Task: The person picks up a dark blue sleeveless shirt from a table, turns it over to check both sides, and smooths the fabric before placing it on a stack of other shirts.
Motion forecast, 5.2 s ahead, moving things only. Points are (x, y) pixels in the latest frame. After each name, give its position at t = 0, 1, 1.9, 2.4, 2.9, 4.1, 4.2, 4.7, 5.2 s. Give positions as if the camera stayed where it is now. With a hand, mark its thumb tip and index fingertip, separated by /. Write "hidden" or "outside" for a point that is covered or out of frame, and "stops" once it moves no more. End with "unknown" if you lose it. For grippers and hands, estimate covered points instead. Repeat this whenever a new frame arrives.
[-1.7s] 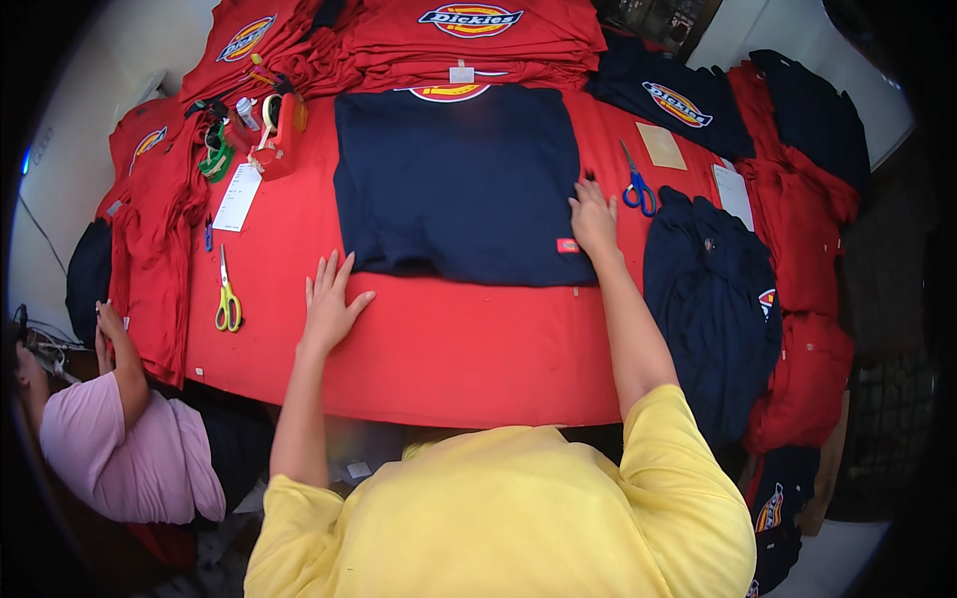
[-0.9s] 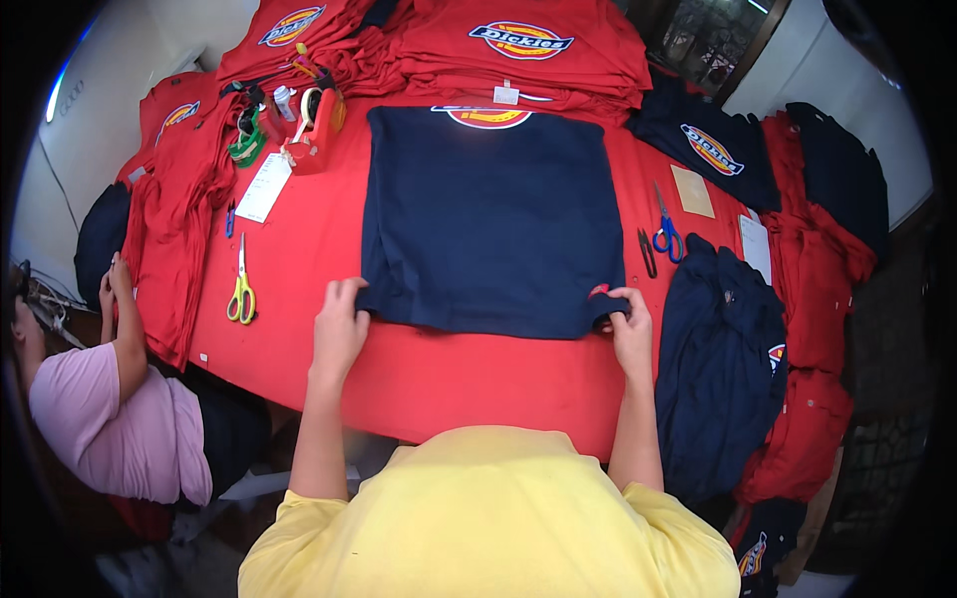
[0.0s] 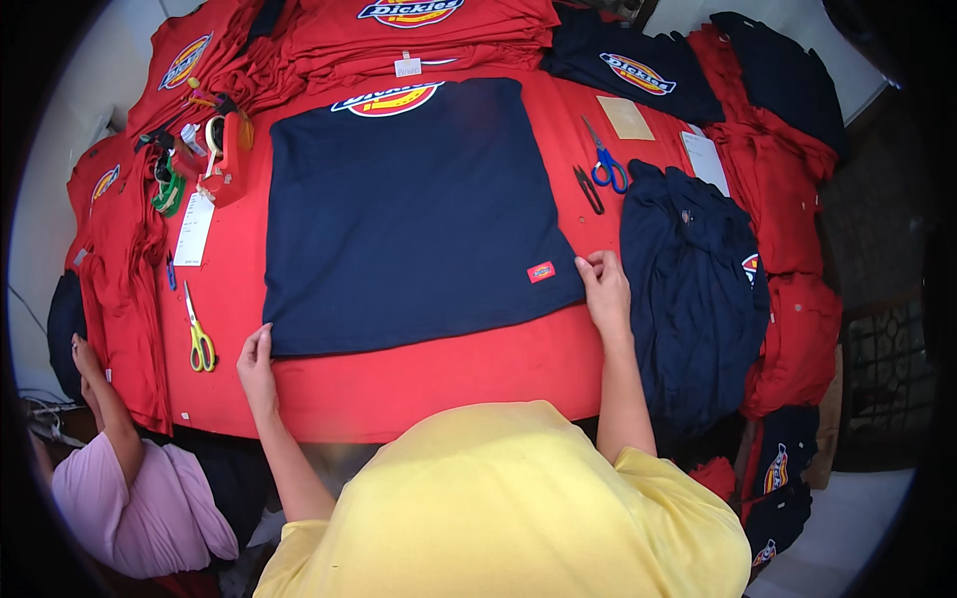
dark blue sleeveless Dickies shirt: (414, 224) (417, 246) (410, 207) (407, 213) stops
left hand: (266, 336)/(268, 324) (236, 361)/(239, 329) (262, 305)/(252, 280) (260, 331)/(258, 303) (319, 315)/(320, 293) (351, 318)/(332, 288) (341, 322)/(307, 293) (328, 337)/(313, 311) (409, 339)/(411, 313)
right hand: (585, 267)/(593, 262) (605, 300)/(620, 316) (574, 245)/(571, 228) (574, 268)/(577, 238) (562, 267)/(555, 245) (452, 343)/(442, 295) (457, 345)/(448, 297) (504, 336)/(491, 307) (579, 258)/(569, 241)

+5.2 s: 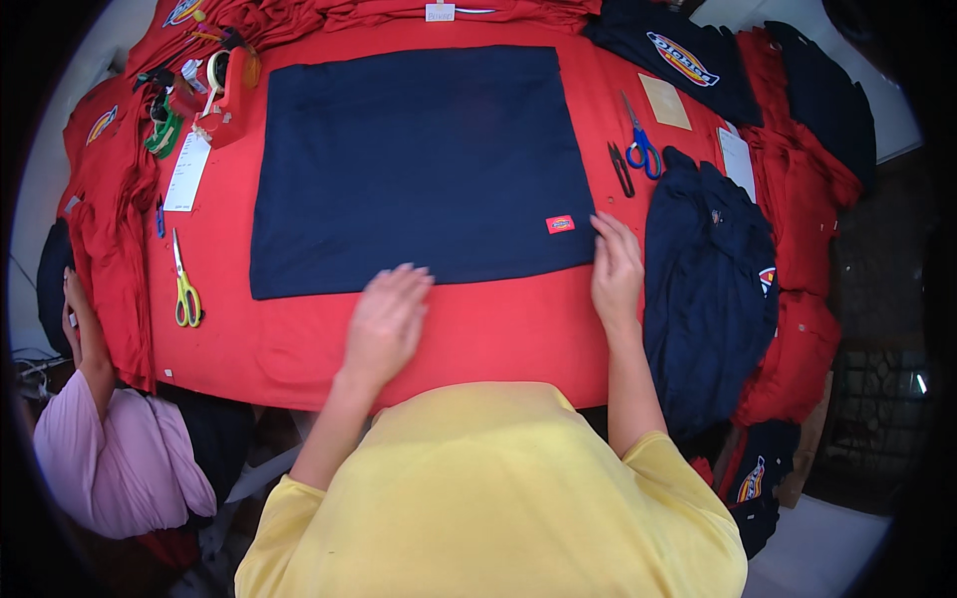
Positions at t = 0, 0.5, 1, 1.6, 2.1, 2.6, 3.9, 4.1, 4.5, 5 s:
dark blue sleeveless Dickies shirt: (419, 170) (419, 174) (425, 176) (411, 177) (436, 342) (410, 196) (433, 228) (434, 228) (433, 269) (475, 225)
left hand: (411, 307)/(417, 279) (448, 342)/(437, 293) (252, 310)/(245, 301) (245, 286)/(248, 286) (111, 250)/(114, 219) (286, 314)/(278, 266) (379, 108)/(379, 91) (379, 97)/(371, 86) (437, 182)/(414, 188) outside
right hand: (604, 241)/(596, 222) (486, 244)/(509, 195) (616, 254)/(624, 236) (598, 249)/(610, 247) (819, 285)/(804, 258) (587, 246)/(574, 219) (463, 246)/(440, 229) (424, 204)/(410, 192) (430, 159)/(428, 165) outside

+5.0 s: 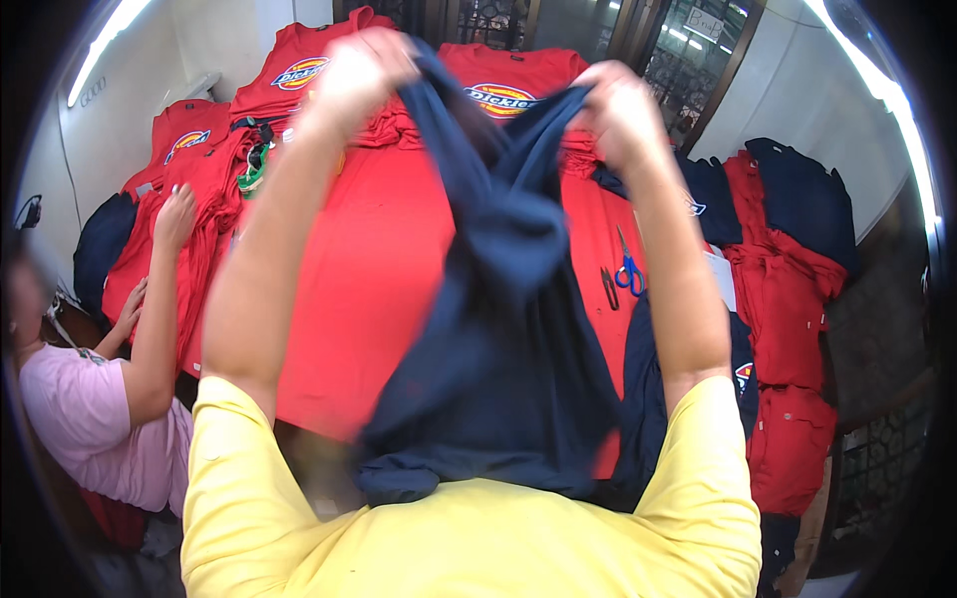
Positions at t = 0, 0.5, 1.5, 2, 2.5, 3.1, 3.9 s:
dark blue sleeveless Dickies shirt: (501, 299) (521, 146) (481, 312) (481, 312) (481, 312) (477, 331) (478, 334)
left hand: (412, 78)/(414, 69) (269, 160)/(292, 153) (454, 373)/(465, 347) (445, 356)/(461, 340) (447, 362)/(461, 345) (411, 372)/(423, 350) (462, 353)/(471, 322)
right hand: (611, 105)/(600, 88) (741, 248)/(730, 226) (514, 389)/(506, 378) (459, 426)/(475, 388) (462, 475)/(465, 429) (532, 475)/(564, 446) (498, 369)/(497, 340)

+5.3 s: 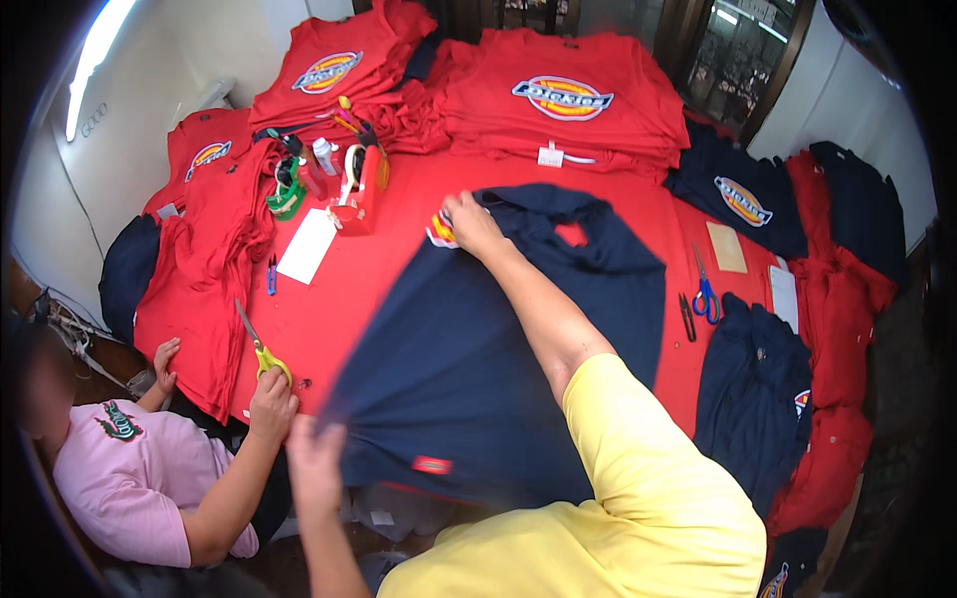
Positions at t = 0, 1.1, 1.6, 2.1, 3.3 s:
dark blue sleeveless Dickies shirt: (493, 351) (521, 357) (506, 364) (499, 375) (498, 355)
left hand: (338, 433)/(325, 420) (487, 398)/(488, 367) (470, 421)/(472, 390) (478, 379)/(473, 345) (432, 447)/(420, 415)
right hand: (457, 211)/(449, 203) (550, 409)/(545, 387) (546, 434)/(536, 408) (531, 365)/(522, 341) (506, 468)/(512, 434)

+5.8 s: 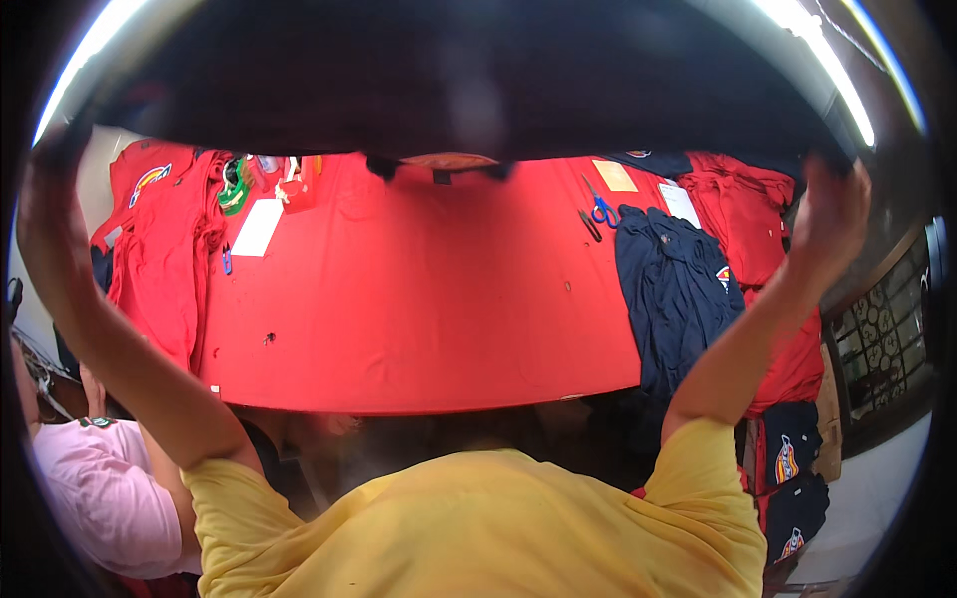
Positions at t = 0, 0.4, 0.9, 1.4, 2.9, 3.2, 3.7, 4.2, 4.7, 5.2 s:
dark blue sleeveless Dickies shirt: (456, 82) (462, 327) (460, 301) (482, 306) (464, 288) (456, 276) (448, 204) (449, 316) (447, 323) (439, 334)
right hand: (816, 164)/(817, 158) (689, 343)/(683, 349) (471, 330)/(462, 336) (356, 338)/(364, 332) (723, 222)/(715, 200) (721, 197)/(708, 169) (707, 205)/(703, 190) (593, 361)/(594, 353) (561, 271)/(562, 279) (518, 265)/(516, 261)

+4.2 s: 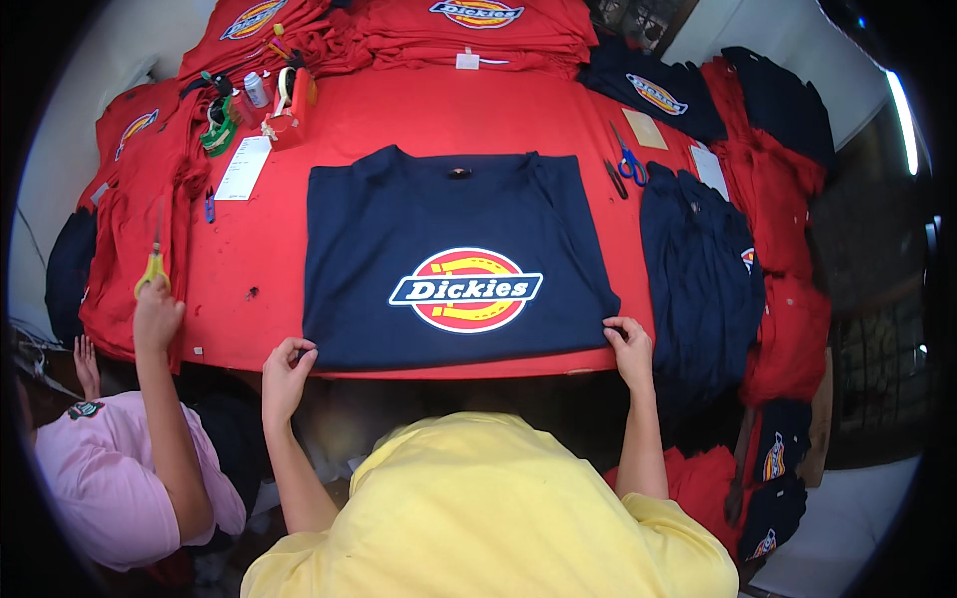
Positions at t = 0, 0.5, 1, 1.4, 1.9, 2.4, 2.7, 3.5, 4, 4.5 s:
dark blue sleeveless Dickies shirt: (458, 266) (455, 273) (445, 286) (445, 279) (461, 270) (456, 276) (456, 276) (456, 276) (456, 276) (487, 262)
left hand: (312, 358)/(309, 347) (368, 263)/(363, 251) (535, 194)/(527, 185) (524, 198)/(522, 190) (320, 166)/(317, 151) (244, 194)/(237, 184) (245, 199)/(234, 193) (369, 205)/(353, 182) (316, 345)/(291, 344) (233, 268)/(232, 251)
right hand: (609, 333)/(610, 324) (587, 229)/(585, 237) (538, 217)/(537, 212) (549, 218)/(547, 216) (571, 205)/(563, 188) (569, 205)/(561, 189) (569, 206)/(563, 191) (571, 184)/(561, 181) (623, 339)/(635, 337) (697, 303)/(702, 295)

